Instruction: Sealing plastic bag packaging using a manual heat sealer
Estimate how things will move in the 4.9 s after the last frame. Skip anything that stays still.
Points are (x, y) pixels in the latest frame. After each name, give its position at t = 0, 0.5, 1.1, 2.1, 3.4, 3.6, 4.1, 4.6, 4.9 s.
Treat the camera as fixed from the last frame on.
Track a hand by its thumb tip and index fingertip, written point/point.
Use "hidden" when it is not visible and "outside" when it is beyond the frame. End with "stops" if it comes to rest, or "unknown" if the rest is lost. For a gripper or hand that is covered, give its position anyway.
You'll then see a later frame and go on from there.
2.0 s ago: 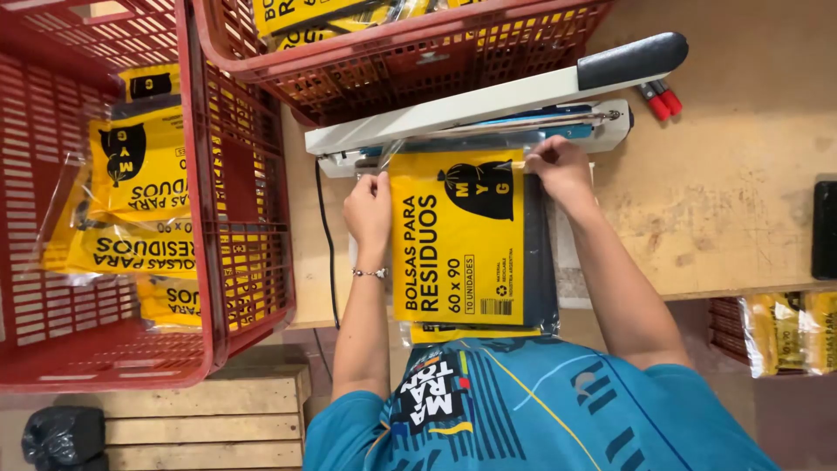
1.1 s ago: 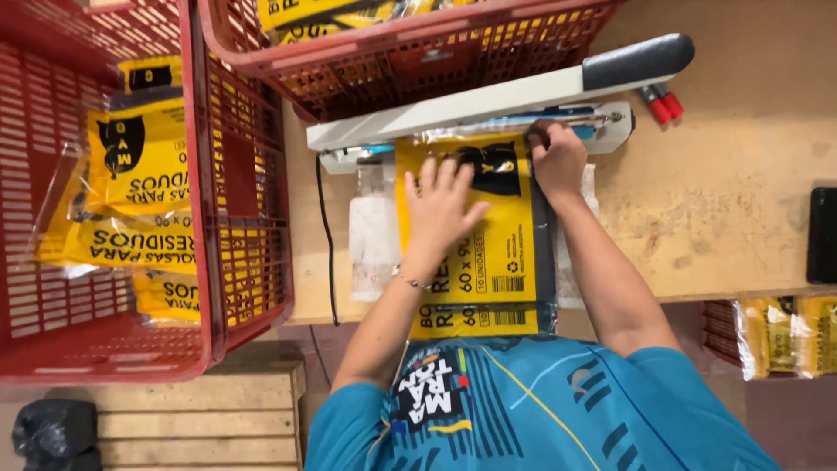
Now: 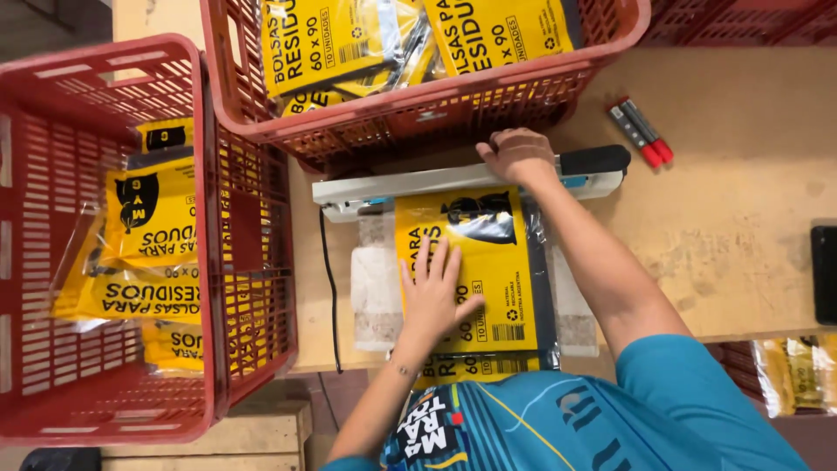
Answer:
yellow pack of trash bags: (468, 270) (469, 268) (458, 266) (470, 286) (465, 295) (467, 288) (435, 207) (362, 85) (362, 85)
yellow pack of trash bags: (484, 366) (484, 366) (484, 366) (484, 366) (484, 366) (484, 366) (484, 366) (484, 366) (476, 298)
white heat sealer arm with black handle: (473, 177) (472, 174) (472, 178) (491, 166) stops
left hand: (488, 296)/(460, 250) (446, 354)/(457, 313) (378, 313)/(381, 282) (440, 312)/(433, 288) (380, 237)/(377, 241) (416, 283)/(391, 253) (386, 219)/(387, 218) (235, 15)/(220, 2) (398, 242)/(381, 235)
right hand: (479, 145)/(496, 146) (476, 143)/(495, 149) (477, 145)/(494, 152) (504, 223)/(510, 227) (512, 220)/(521, 222) (512, 227)/(521, 232) (591, 200)/(602, 148) (558, 242)/(576, 218) (536, 245)/(555, 227)

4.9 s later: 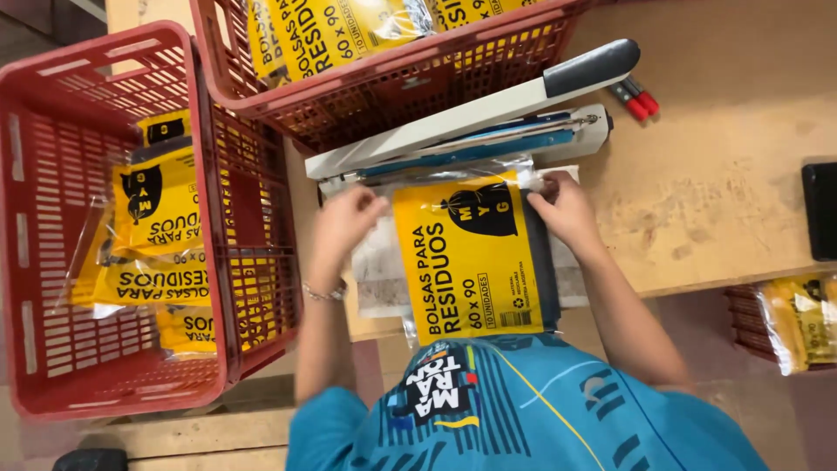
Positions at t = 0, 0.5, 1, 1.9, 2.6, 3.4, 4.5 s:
yellow pack of trash bags: (473, 259) (475, 254) (477, 237) (479, 227) (477, 224) (478, 240) (475, 238)
white heat sealer arm with black handle: (473, 115) (473, 115) (473, 115) (473, 115) (470, 115) (456, 140) (460, 143)
left hand: (389, 199)/(373, 196) (401, 225)/(382, 215) (393, 192)/(386, 189) (390, 180)/(390, 187) (387, 177)/(386, 194) (407, 241)/(395, 245) (408, 222)/(409, 232)
right hand: (525, 196)/(544, 178) (516, 185)/(521, 185) (526, 150)/(538, 140) (523, 140)/(524, 135) (461, 74)/(474, 82) (454, 124)/(479, 115) (456, 126)/(484, 121)

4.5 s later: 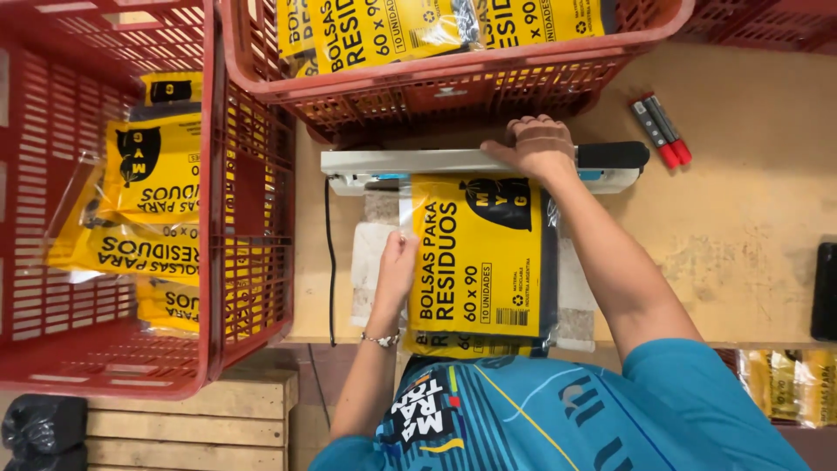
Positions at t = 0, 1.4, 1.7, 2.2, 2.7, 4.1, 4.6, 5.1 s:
yellow pack of trash bags: (480, 256) (473, 279) (469, 285) (466, 287) (454, 231) (387, 16) stops
yellow pack of trash bags: (473, 345) (473, 345) (473, 345) (473, 345) (473, 345) (476, 268) (481, 255) (477, 256)
white heat sealer arm with black handle: (484, 161) (497, 151) (497, 151) (497, 151) (497, 151) (497, 151) (497, 151) (482, 156)
left hand: (418, 238)/(417, 248) (482, 303)/(482, 279) (436, 224)/(435, 209) (446, 228)/(440, 226) (371, 230)/(331, 242) (410, 200)/(397, 204) (412, 188)/(397, 196) (403, 178)/(392, 191)
right hand: (484, 145)/(513, 143) (523, 277)/(531, 266) (528, 287)/(531, 279) (510, 301)/(518, 276) (509, 250)/(517, 230) (541, 189)/(550, 189) (516, 185)/(525, 192) (484, 130)/(503, 127)

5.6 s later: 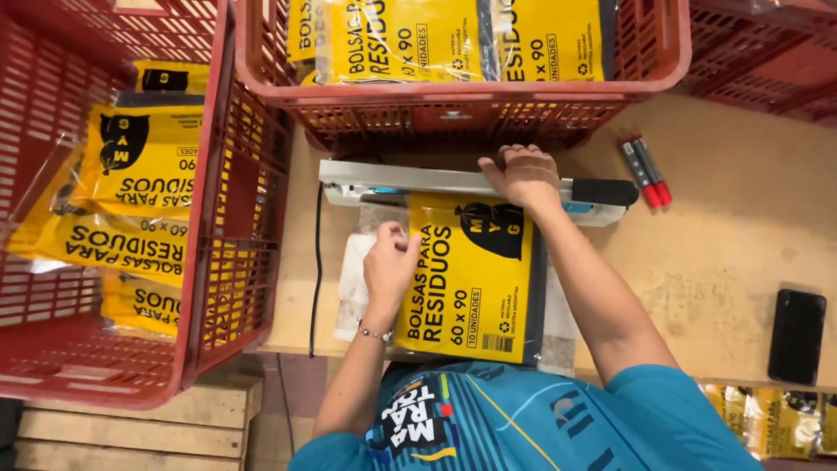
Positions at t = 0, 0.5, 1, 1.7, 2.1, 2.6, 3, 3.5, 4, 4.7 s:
yellow pack of trash bags: (471, 277) (476, 277) (478, 277) (474, 281) (448, 278) (406, 3) (402, 17) stops
yellow pack of trash bags: (144, 160) (144, 160) (144, 160) (144, 160) (144, 160) (144, 160) (157, 159) (102, 150) outside (468, 313)
yellow pack of trash bags: hidden hidden hidden hidden hidden hidden hidden (105, 189) outside hidden
white heat sealer arm with black handle: (479, 183) (481, 180) (484, 186) (507, 160) stops
left hand: (420, 237)/(401, 229) (442, 244)/(418, 259) (454, 267)/(423, 256) (441, 288)/(428, 296) (415, 336)/(408, 330) (129, 265)/(113, 286) (105, 202)/(109, 213) outside/(1, 145) outside (404, 256)/(396, 270)
right hand: (482, 159)/(503, 161) (479, 161)/(504, 164) (480, 164)/(506, 165) (516, 255)/(522, 242) (458, 297)/(468, 270) outside (452, 190)/(440, 180) (469, 258)/(466, 258) (380, 278)/(375, 248) (521, 299)/(550, 272)

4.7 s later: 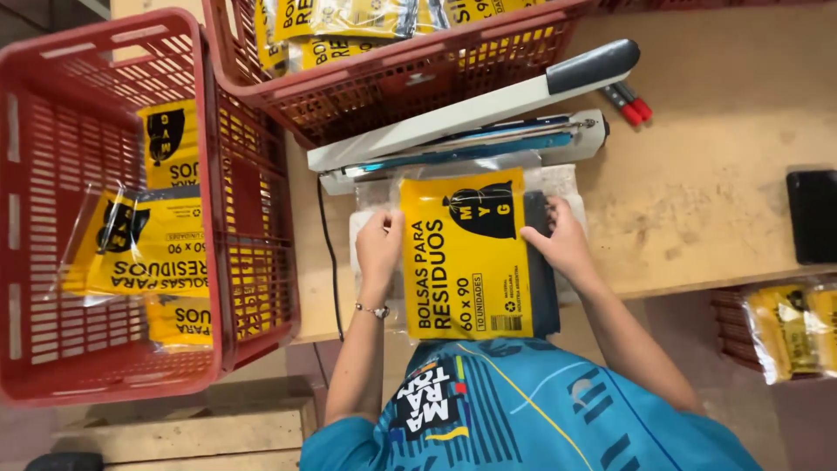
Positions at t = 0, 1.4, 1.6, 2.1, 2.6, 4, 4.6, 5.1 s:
yellow pack of trash bags: (473, 255) (467, 227) (466, 226) (472, 232) (467, 235) (472, 227) (428, 231) (387, 129)
white heat sealer arm with black handle: (473, 111) (473, 111) (474, 108) (461, 138) (459, 141) (464, 135) (473, 110) (473, 110)
left hand: (399, 212)/(396, 228) (385, 165)/(380, 174) (381, 164)/(379, 180) (386, 171)/(379, 176) (396, 220)/(395, 228) (436, 220)/(412, 214) (411, 233)/(404, 244) unknown
right hand: (519, 228)/(541, 198) (500, 128)/(503, 126) (472, 66)/(481, 70) (465, 104)/(487, 109) (463, 108)/(486, 115) (468, 103)/(484, 107) (540, 203)/(538, 208) (539, 231)/(539, 232)

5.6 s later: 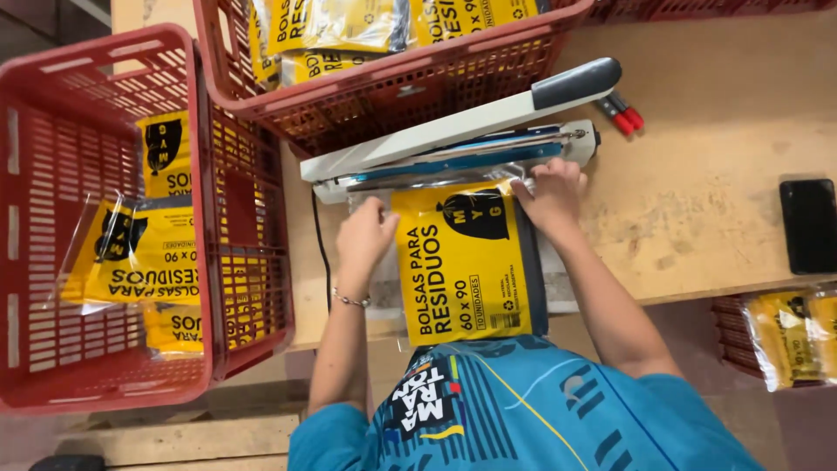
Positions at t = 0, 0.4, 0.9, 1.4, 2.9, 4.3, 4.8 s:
yellow pack of trash bags: (467, 262) (463, 261) (466, 240) (468, 236) (463, 241) (440, 253) (256, 12)
yellow pack of trash bags: (137, 254) (137, 254) (137, 254) (137, 254) (158, 258) (10, 241) (149, 350)
white heat sealer arm with black handle: (460, 126) (460, 126) (460, 126) (461, 128) (451, 151) (448, 133) (448, 133)
left hand: (401, 220)/(387, 212) (401, 221)/(370, 203) (388, 195)/(382, 201) (385, 188)/(380, 202) (132, 284)/(135, 286) outside (45, 424)/(46, 379)
right hand: (513, 186)/(533, 176) (506, 180)/(510, 182) (514, 154)/(521, 154) (440, 106)/(459, 103) (449, 124)/(469, 131) (468, 237)/(472, 241) outside

